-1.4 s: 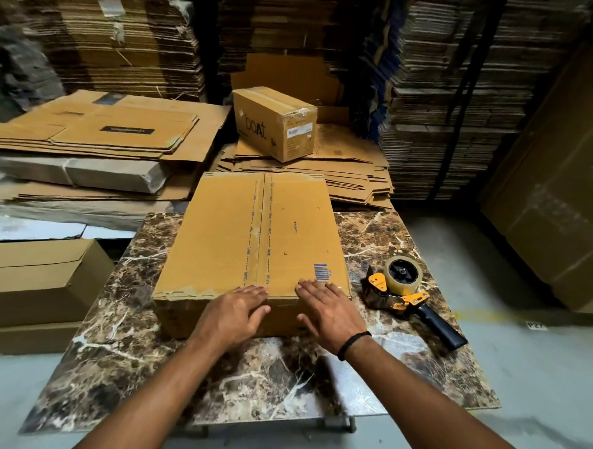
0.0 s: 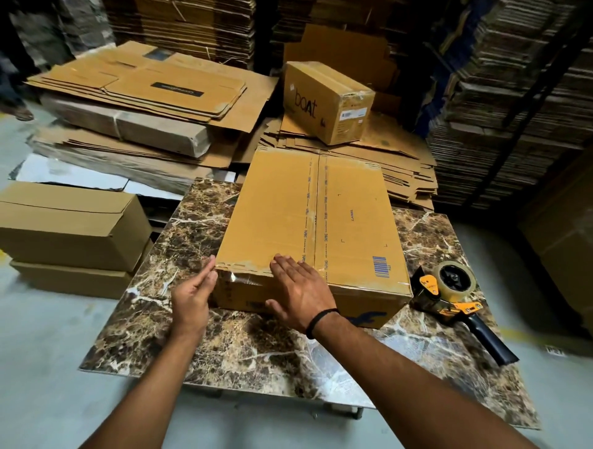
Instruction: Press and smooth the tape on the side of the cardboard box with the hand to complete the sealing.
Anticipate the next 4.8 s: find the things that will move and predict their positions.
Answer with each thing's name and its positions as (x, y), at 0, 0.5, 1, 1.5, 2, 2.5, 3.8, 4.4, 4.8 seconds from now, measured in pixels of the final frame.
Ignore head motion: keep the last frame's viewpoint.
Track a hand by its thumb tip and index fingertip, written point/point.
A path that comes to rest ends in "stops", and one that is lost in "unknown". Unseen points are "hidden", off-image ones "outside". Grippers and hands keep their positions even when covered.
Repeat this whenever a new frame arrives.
left hand: (214, 276)/(213, 260) (210, 282)/(208, 262) (240, 296)/(220, 274) (217, 266)/(214, 277) (226, 274)/(217, 260) (239, 274)/(221, 257) (269, 277)/(265, 263) (258, 279)/(266, 262) (264, 274)/(265, 262)
right hand: (266, 295)/(272, 256) (269, 296)/(274, 258) (270, 299)/(277, 260) (256, 284)/(272, 258) (240, 273)/(274, 262) (257, 274)/(282, 265) (318, 311)/(329, 278) (356, 314)/(360, 285) (397, 290)/(399, 268)

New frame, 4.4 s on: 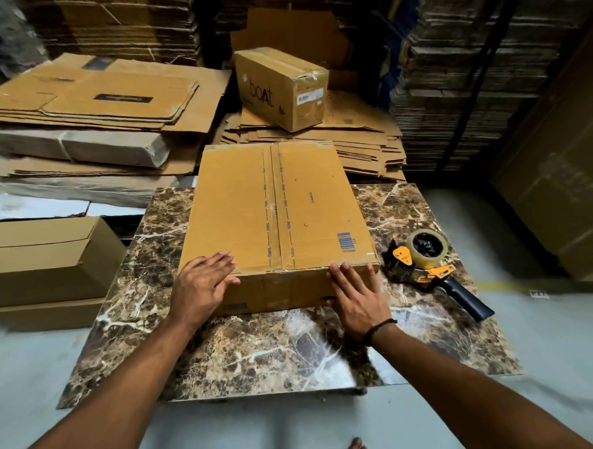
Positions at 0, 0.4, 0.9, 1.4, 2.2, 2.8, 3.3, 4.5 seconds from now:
large taped brown cardboard box: (276, 220) (277, 221) (278, 222) (263, 233) (271, 255) (268, 248) (268, 249) (269, 243)
left hand: (227, 284)/(231, 265) (229, 278)/(231, 265) (235, 280)/(233, 264) (193, 268)/(181, 246) (217, 276)/(218, 256) (196, 248)/(182, 220) (263, 236)/(264, 220) (194, 221)/(177, 204)
right hand: (332, 300)/(332, 271) (366, 270)/(366, 247) (367, 270)/(363, 247) (287, 341)/(290, 307) (341, 237)/(346, 218) (362, 274)/(386, 254) (268, 236)/(266, 218) (354, 213)/(370, 195)

